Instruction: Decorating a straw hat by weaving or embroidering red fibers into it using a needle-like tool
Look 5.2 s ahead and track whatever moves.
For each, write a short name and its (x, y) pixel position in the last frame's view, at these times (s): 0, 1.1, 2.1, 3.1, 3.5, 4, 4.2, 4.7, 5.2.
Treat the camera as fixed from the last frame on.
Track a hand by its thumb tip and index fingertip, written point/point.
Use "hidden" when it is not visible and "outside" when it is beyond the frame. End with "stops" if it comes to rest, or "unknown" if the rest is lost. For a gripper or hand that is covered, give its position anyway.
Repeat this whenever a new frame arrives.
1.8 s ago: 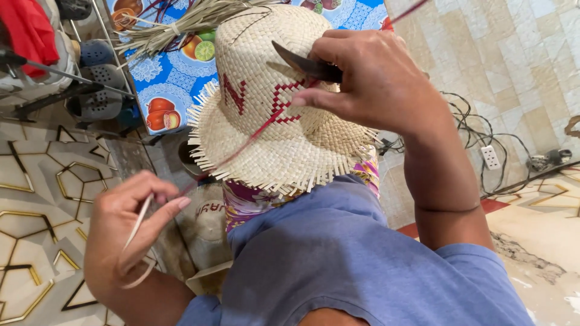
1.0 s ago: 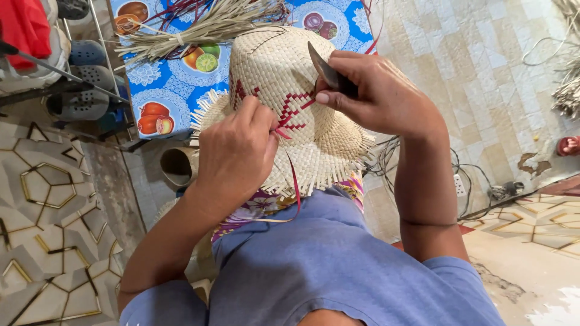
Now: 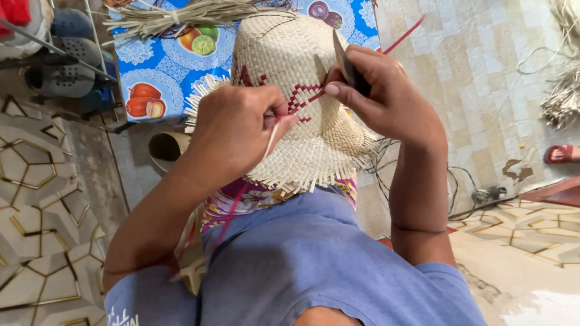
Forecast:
curved dark knife: (348, 67) (348, 72) (349, 71) (401, 93) (384, 101) (326, 121) (319, 124) (315, 119) (359, 81)
long red fiber strip: (288, 114) (274, 132) (274, 126) (261, 135) (262, 134) (263, 138) (271, 133) (307, 125) (293, 161)
left hand: (292, 122)/(279, 123) (270, 131)/(263, 134) (271, 127)/(271, 129) (248, 133)/(250, 137) (248, 134)/(249, 141) (248, 137)/(246, 142) (276, 137)/(264, 135) (295, 126)/(287, 130) (284, 143)/(299, 102)
right hand: (326, 87)/(345, 94) (328, 92)/(335, 94) (328, 89)/(347, 94) (403, 104)/(381, 95) (393, 118)/(380, 102) (353, 137)/(328, 113) (356, 142)/(318, 112) (361, 147)/(321, 112) (373, 101)/(347, 67)

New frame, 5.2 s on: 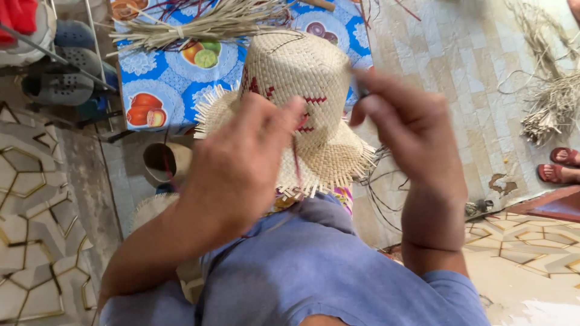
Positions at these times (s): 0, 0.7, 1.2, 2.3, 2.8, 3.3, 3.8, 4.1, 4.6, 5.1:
curved dark knife: (359, 86) (503, 110) (425, 126) (389, 129) (333, 89) (339, 69) (340, 80) (341, 86) (342, 95) (340, 93)
long red fiber strip: (296, 158) (361, 84) (385, 90) (338, 70) (281, 95) (301, 101) (415, 87) (350, 85) (240, 144) (263, 65)
thin wire needle: hidden hidden (341, 104) (326, 110) (289, 123) (261, 133) hidden hidden hidden hidden
left hand: (288, 142)/(304, 103) (308, 129)/(290, 137) (298, 120)/(301, 119) (299, 120)/(282, 132) (303, 131)/(261, 129) (243, 149)/(236, 158) (281, 135)/(266, 139) (283, 132)/(266, 133) (132, 191)/(128, 214) (293, 116)/(260, 129)
right hand: (371, 104)/(348, 73) (495, 57)/(487, 59) (365, 99)/(390, 110) (344, 107)/(368, 127) (308, 105)/(347, 97) (321, 91)/(330, 90) (474, 37)/(460, 37) (457, 76)/(456, 58) (313, 107)/(340, 86) (319, 102)/(333, 100)

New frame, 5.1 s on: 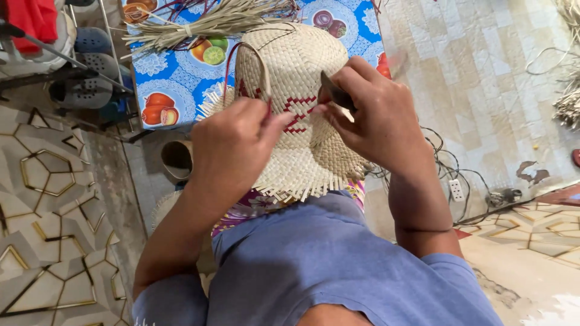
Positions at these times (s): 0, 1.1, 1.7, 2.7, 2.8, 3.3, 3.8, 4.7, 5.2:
curved dark knife: (337, 92) (341, 79) (345, 76) (351, 75) (350, 75) (349, 78) (342, 67) (318, 124) (313, 126)
long red fiber strip: (258, 68) (294, 115) (258, 143) (262, 139) (258, 143) (274, 120) (254, 118) (259, 124) (276, 70)
left hand: (292, 117)/(258, 132) (286, 123)/(260, 132) (203, 187)/(187, 200) (236, 161)/(211, 178) (225, 168)/(189, 187) (294, 126)/(266, 135) (272, 128)/(232, 138) (269, 139)/(250, 146) (290, 127)/(276, 129)
right hand: (316, 102)/(331, 99) (325, 94)/(330, 92) (327, 89)/(337, 90) (329, 87)/(355, 97) (329, 86)/(357, 95) (328, 87)/(344, 97) (338, 81)/(328, 92) (346, 137)/(321, 115) (358, 146)/(316, 119)

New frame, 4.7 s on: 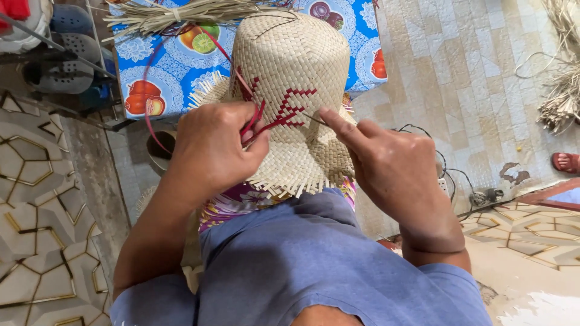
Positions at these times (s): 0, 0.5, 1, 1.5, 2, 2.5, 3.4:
curved dark knife: (317, 120) (312, 122) (314, 123) (335, 172) (561, 153) (515, 170) (430, 202)
long red fiber strip: (256, 118) (275, 61) (244, 36) (360, 237) (383, 192) (415, 189) (398, 164)
thin wire needle: hidden hidden hidden (248, 156) (255, 178) (306, 193) (367, 211)
left hand: (265, 134)/(245, 141) (288, 123)/(273, 124) (296, 119)/(291, 133) (364, 277)/(323, 263) (268, 225)/(258, 225) (298, 222)/(283, 229) (353, 223)/(332, 224)
right hand: (346, 135)/(321, 111) (358, 145)/(316, 115) (346, 147)/(315, 106) (353, 205)/(311, 198) (536, 146)/(538, 115) (550, 177)/(548, 172) (392, 205)/(392, 207)

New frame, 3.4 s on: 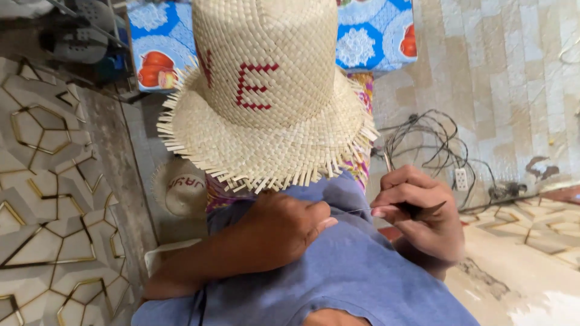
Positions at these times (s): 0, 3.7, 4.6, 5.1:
straw hat with red letters NE: (267, 91) (267, 91) (267, 91) (243, 97)
curved dark knife: (419, 210) (403, 149) (503, 168) (484, 100)
long red fiber strip: (388, 163) hidden (409, 140) (372, 129)
thin wire needle: (349, 213) hidden hidden (335, 85)
left hand: (333, 224)/(311, 223) outside outside (260, 202)/(261, 193)
right hand: (376, 209)/(376, 211) (366, 173)/(362, 173) (539, 141)/(520, 142) (394, 79)/(406, 90)

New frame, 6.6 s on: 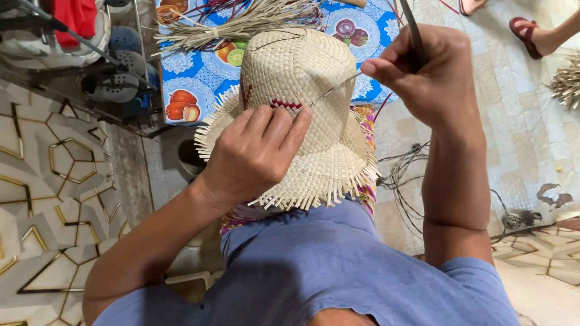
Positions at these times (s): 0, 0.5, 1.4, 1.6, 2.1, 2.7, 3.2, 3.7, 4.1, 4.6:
curved dark knife: (415, 38) (394, 47) (328, 81) (322, 79) (323, 81) (315, 86) (321, 84) (314, 86) (325, 82) (322, 81)
long red fiber strip: (384, 101) (363, 102) (324, 103) (303, 115) (295, 127) (279, 115) (303, 114) (280, 132) (293, 123) (291, 126)
thin wire needle: (337, 87) (332, 94) (295, 124) (267, 138) hidden hidden hidden hidden hidden hidden
left hand: (296, 116)/(307, 109) (304, 122)/(274, 123) (284, 137)/(271, 149) (255, 152)/(248, 164) (261, 159)/(256, 175) (278, 125)/(255, 129) (292, 128)/(279, 123) (256, 128)/(243, 138) (269, 145)/(268, 147) (278, 146)/(268, 141)
right hand: (359, 65)/(391, 71) (354, 72)/(392, 83) (364, 96)/(345, 88) (337, 98)/(348, 88) (355, 93)/(346, 86) (350, 96)/(339, 84) (334, 99)/(341, 95) (336, 99)/(345, 90) (335, 97)/(340, 95) (325, 99)/(348, 88)

